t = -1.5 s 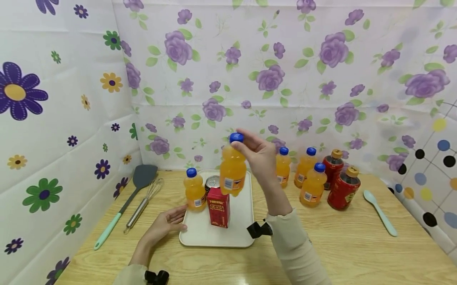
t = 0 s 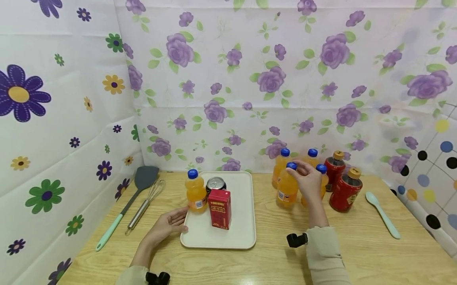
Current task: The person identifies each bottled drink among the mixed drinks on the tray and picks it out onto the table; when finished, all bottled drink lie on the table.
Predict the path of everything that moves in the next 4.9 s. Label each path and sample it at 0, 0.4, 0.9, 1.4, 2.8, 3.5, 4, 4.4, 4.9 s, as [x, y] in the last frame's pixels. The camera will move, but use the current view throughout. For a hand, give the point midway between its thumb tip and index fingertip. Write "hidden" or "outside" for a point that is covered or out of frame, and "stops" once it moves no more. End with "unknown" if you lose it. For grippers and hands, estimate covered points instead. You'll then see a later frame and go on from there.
right hand: [286, 162] [285, 165] [284, 164] [285, 159] [198, 163] [189, 169] [188, 174] stops

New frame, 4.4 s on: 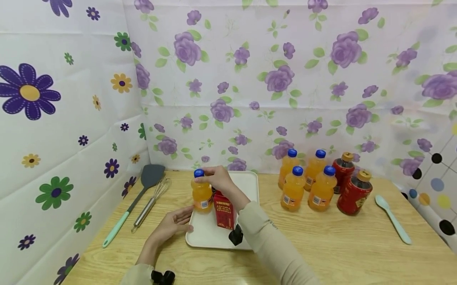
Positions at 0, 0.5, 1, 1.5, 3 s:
orange juice bottle with blue cap: [202, 192] [202, 192] [202, 180] [212, 154] [317, 196]
right hand: [194, 173] [195, 171] [197, 158] [210, 129] [314, 170]

